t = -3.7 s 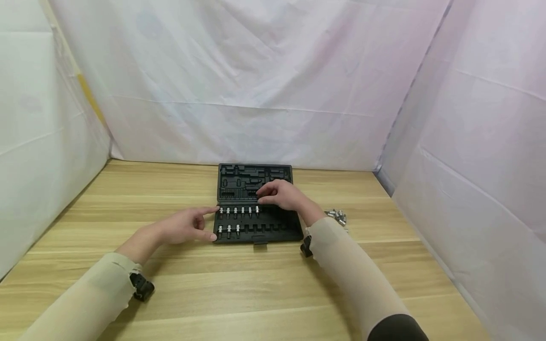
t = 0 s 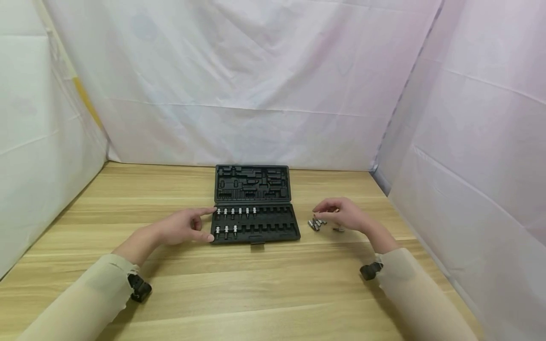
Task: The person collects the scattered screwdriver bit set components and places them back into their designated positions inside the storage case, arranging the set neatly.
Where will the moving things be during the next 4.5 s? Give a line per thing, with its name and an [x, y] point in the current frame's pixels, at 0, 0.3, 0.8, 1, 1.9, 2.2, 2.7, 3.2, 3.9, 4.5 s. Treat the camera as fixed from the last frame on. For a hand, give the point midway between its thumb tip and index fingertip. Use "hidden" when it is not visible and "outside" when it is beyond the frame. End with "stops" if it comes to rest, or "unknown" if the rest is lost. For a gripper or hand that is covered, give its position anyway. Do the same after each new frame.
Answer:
silver socket screwdriver bit: [338, 230] [338, 230] [339, 229] [339, 230] [323, 212] [313, 209] [297, 202] [283, 198] [269, 203] hidden

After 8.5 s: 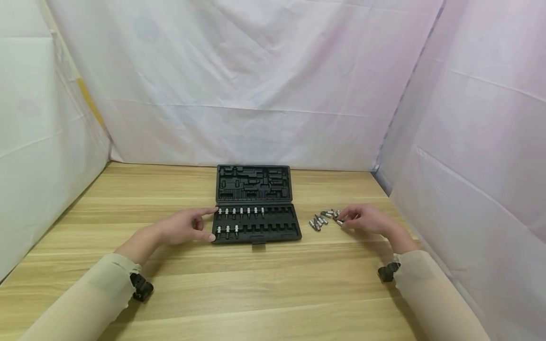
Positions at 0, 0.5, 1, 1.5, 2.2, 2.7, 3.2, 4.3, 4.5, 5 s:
silver socket screwdriver bit: [340, 223] [341, 228] [339, 226] [326, 218] [298, 211] [286, 205] [278, 202] [270, 209] stops
right hand: [342, 224] [345, 231] [342, 229] [328, 220] [297, 211] [284, 204] [278, 201] [270, 209] [270, 209] [270, 201]

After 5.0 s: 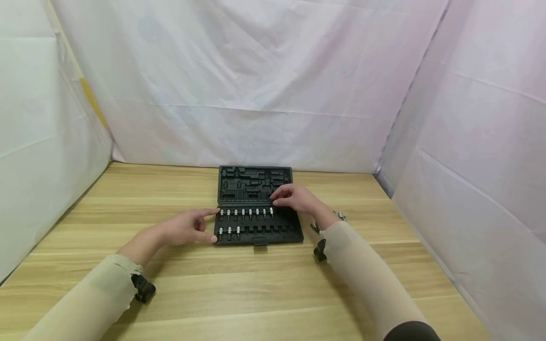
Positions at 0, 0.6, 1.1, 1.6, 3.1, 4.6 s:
right hand: [272, 203] [269, 205] [267, 205] [267, 205] [268, 203] [348, 211]

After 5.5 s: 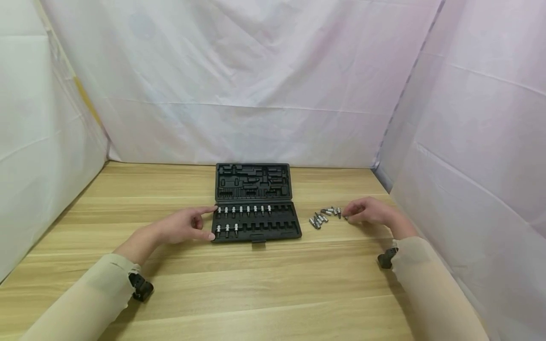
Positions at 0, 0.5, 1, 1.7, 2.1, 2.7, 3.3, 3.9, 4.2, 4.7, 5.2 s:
silver socket screwdriver bit: [346, 217] [346, 214] [330, 205] [304, 202] [294, 199] [281, 201] [277, 205] stops
right hand: [347, 220] [348, 215] [330, 204] [305, 203] [294, 200] [280, 202] [276, 205] [277, 208] [277, 208] [277, 209] [281, 206]

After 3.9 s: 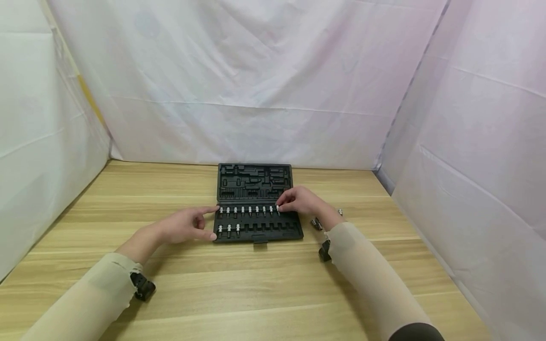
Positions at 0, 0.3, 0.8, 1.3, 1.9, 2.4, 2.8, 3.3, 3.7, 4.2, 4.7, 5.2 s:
silver socket screwdriver bit: [340, 211] [340, 211] [340, 211] [340, 211] [340, 211] [340, 211] [340, 211] [341, 213] [344, 214] [345, 208] [322, 199] [301, 200]
right hand: [278, 208] [279, 208] [279, 209] [282, 207] [298, 201] [326, 203] [341, 209] [343, 215] [346, 215] [346, 208] [322, 200] [301, 201]

